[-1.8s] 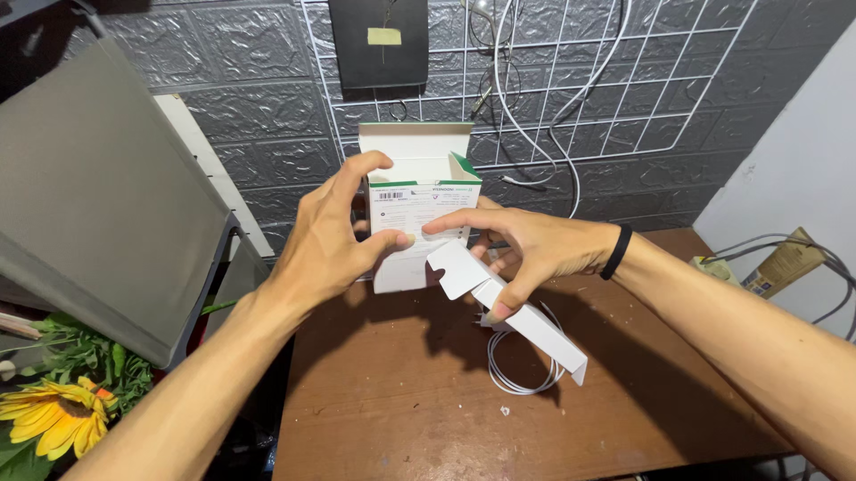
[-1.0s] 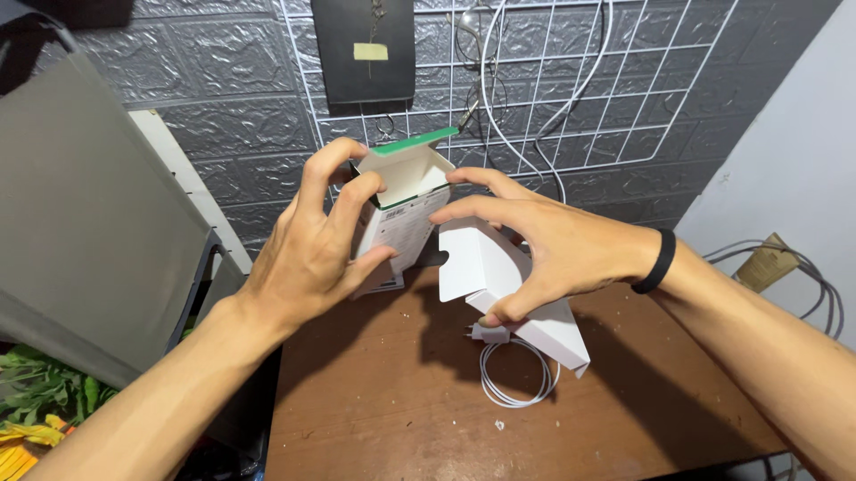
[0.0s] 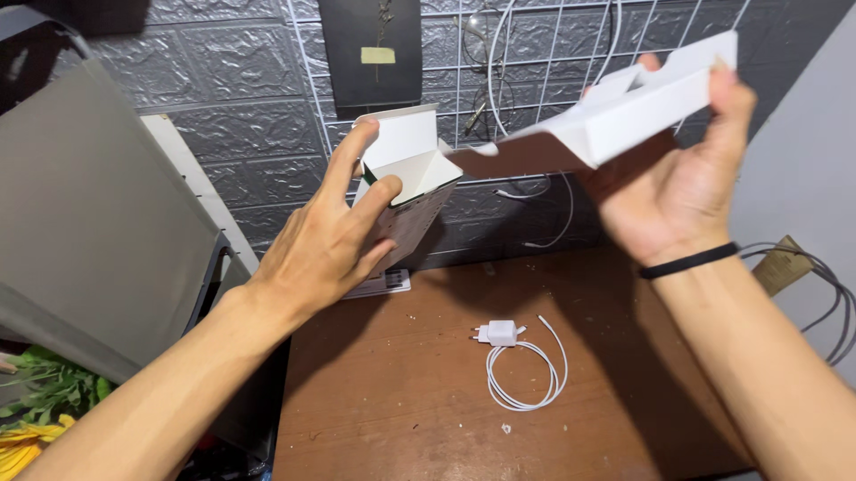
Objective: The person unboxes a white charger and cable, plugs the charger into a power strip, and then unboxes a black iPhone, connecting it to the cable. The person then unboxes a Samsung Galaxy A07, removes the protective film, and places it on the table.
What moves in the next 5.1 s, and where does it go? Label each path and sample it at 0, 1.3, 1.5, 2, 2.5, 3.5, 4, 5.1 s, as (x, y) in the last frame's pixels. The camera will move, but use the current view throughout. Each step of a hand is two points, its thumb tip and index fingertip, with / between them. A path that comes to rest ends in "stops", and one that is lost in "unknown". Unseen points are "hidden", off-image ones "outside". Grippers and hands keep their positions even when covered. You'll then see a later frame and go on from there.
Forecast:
white and green charger box: (405, 203) (426, 191) (424, 192) (417, 187) (458, 159) (471, 199) (485, 221) (502, 313)
white cardboard insert tray: (615, 114) (534, 116) (526, 121) (495, 133) (480, 105) (465, 123) hidden hidden
left hand: (393, 246)/(396, 187) (421, 228)/(422, 164) (418, 236)/(424, 170) (406, 235)/(424, 179) (432, 218)/(460, 154) (468, 213)/(421, 91) (457, 196)/(437, 136) (427, 249)/(440, 224)
right hand: (729, 70)/(648, 59) (617, 99)/(655, 70) (589, 109)/(647, 72) (510, 114)/(584, 30) (458, 142)/(511, 65) (472, 189)/(505, 116) (484, 165)/(516, 99) (461, 253)/(469, 236)

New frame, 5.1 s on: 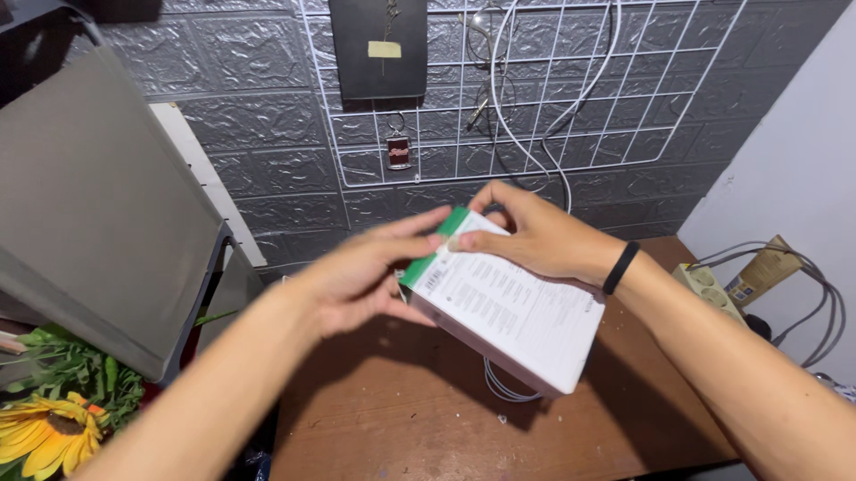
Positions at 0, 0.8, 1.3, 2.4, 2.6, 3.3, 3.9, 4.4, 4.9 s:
white and green charger box: (506, 305) (500, 337) (501, 324) (408, 323) (421, 306) (437, 235) stops
white charger plug: (495, 325) (495, 325) (495, 325) (495, 325) (495, 325) (495, 325) (495, 325) (509, 323) (468, 317)
white charging cable: (510, 385) (510, 385) (510, 385) (510, 385) (510, 385) (510, 385) (510, 385) (510, 385) (528, 359)
left hand: (433, 240)/(446, 215) (418, 287)/(436, 262) (458, 287)/(422, 245) (388, 328)/(381, 299) (405, 318)/(384, 271) (412, 253)/(381, 233) (423, 255)/(399, 243) (512, 334)/(517, 309) (480, 316)/(474, 302)
right hand: (466, 244)/(474, 228) (442, 369)/(432, 253) (445, 336)/(430, 237) (425, 333)/(434, 294) (436, 314)/(435, 279) (456, 250)/(468, 224) (522, 269)/(514, 251) (563, 324)/(569, 312) (557, 325)/(559, 315)

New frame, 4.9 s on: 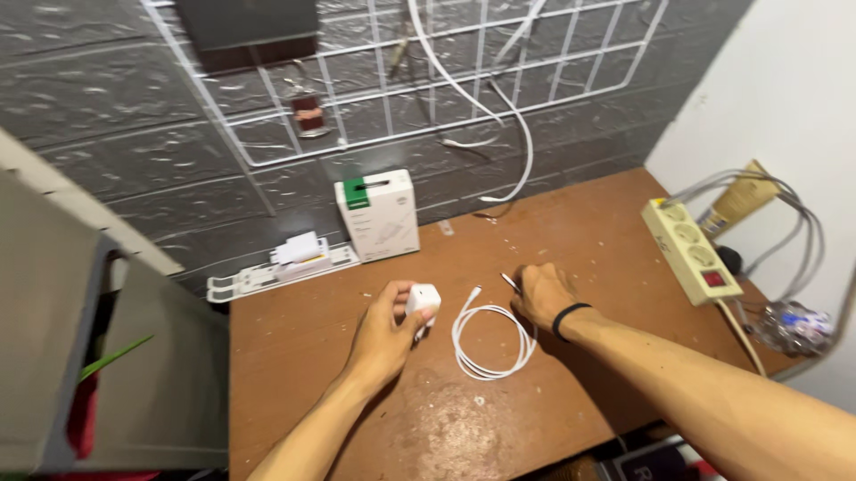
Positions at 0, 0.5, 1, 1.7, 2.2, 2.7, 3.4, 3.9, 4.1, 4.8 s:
white charger plug: (423, 302) (369, 260) (340, 247) (286, 232) (271, 203) (308, 133) (582, 41) (838, 56) (855, 94) (706, 190)
white charging cable: (492, 338) (439, 297) (446, 394) (439, 397) (441, 405) (434, 383) (548, 364) (630, 352) (604, 361) (599, 324)
left hand: (431, 309)/(423, 292) (385, 291)/(365, 248) (356, 287)/(346, 228) (294, 275)/(288, 211) (280, 235)/(274, 187) (298, 143)/(329, 113) (490, 13)/(496, 11) (615, 328)/(607, 266) (594, 391)/(599, 336) (614, 229)/(574, 249)
right hand: (518, 298)/(519, 285) (457, 242)/(451, 248) (384, 249)/(393, 263) (321, 225)/(330, 228) (319, 169)/(318, 184) (427, 74)/(402, 29) (593, 55)/(587, 3) outside/(840, 53) outside/(847, 103) (696, 208)/(711, 184)

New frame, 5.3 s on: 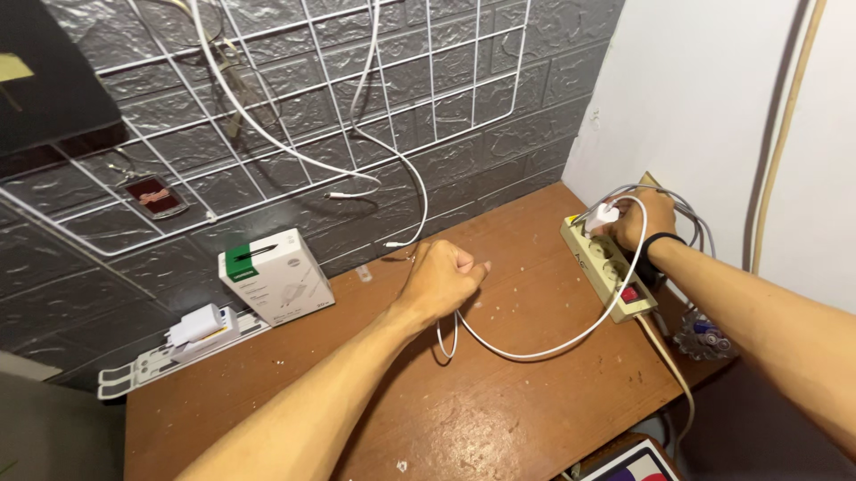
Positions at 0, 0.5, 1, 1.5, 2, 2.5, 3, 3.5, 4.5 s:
white charging cable: (515, 350) (528, 325) (523, 314) (505, 296) (532, 261) stops
iPhone box lid: outside outside outside outside outside outside outside outside (447, 445)
left hand: (485, 266)/(446, 291) (483, 282)/(509, 265) (502, 231)/(505, 226) (494, 238)/(488, 216) (583, 395)/(592, 355) outside outside outside (424, 418)/(430, 409)
right hand: (597, 234)/(611, 208) (590, 234)/(610, 207) (605, 256)/(612, 239) (708, 444)/(704, 420) outside outside outside outside outside/(479, 468)

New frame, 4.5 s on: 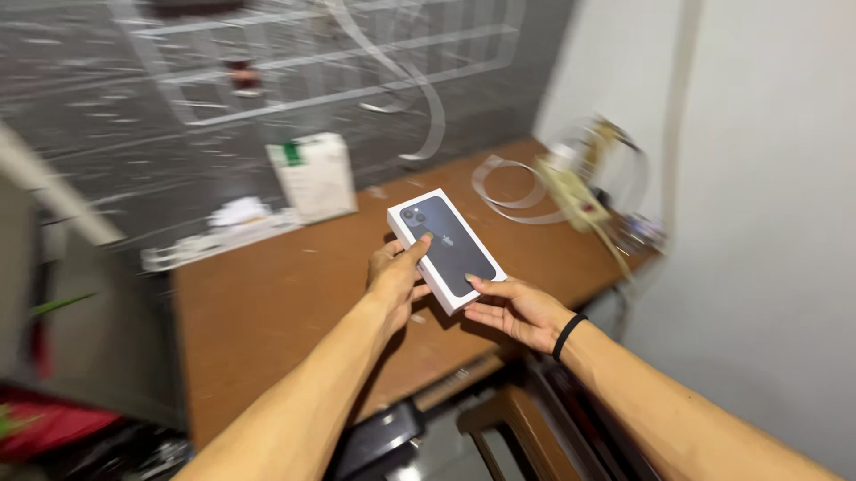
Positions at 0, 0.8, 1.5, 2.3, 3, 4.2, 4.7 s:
iPhone box lid: (445, 249) (180, 204) (159, 86) (153, 86) (151, 138) (80, 53) (101, 31)
left hand: (427, 238)/(430, 240) (142, 214)/(180, 197) (121, 105)/(153, 93) (132, 76)/(157, 85) (140, 171)/(182, 134) (133, 155)/(186, 117) (123, 156)/(184, 123)
right hand: (479, 281)/(468, 279) (216, 194)/(219, 194) (209, 95)/(196, 82) (221, 97)/(203, 103) (152, 175)/(229, 130) (145, 131)/(167, 61) (148, 75)/(185, 46)

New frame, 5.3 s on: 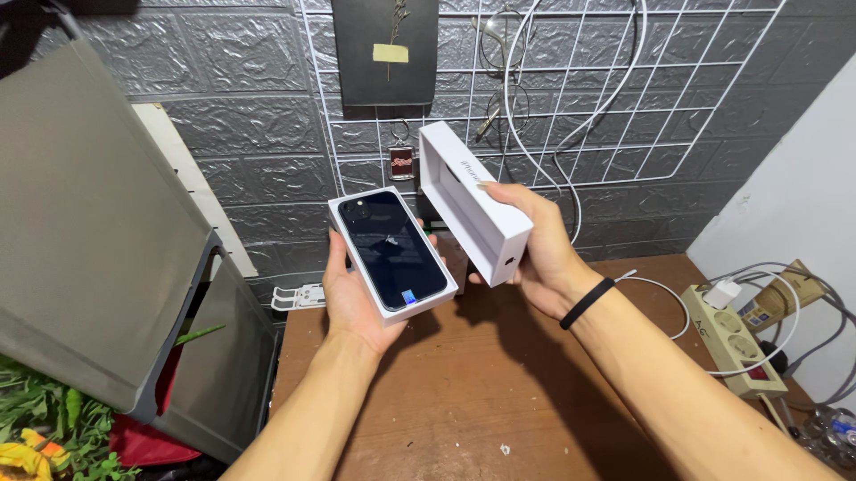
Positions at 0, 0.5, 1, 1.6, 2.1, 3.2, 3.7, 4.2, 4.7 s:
iPhone box lid: (472, 200) (481, 255) (504, 347) (508, 360) (506, 378) stops
white iPhone box base: (392, 255) (390, 247) (405, 239) (399, 235) (413, 247) (404, 274) (388, 303) (370, 384) (376, 426)
black iPhone: (392, 250) (390, 243) (405, 238) (400, 233) (424, 246) (444, 248) (481, 249) (462, 242) (468, 224)
left hand: (328, 227)/(398, 210) (318, 217)/(401, 203) (377, 218)/(445, 204) (372, 221)/(436, 192) (417, 221)/(426, 217) (387, 230)/(419, 232) (363, 274)/(382, 277) (385, 364)/(358, 358) (391, 410)/(366, 401)
right hand: (496, 181)/(458, 193) (495, 249)/(477, 248) (489, 392)/(509, 332) (492, 403)/(518, 348) (458, 234)/(429, 240) (454, 237)/(448, 246) (531, 224)/(458, 230) (497, 204)/(433, 215) (509, 187)/(439, 193)

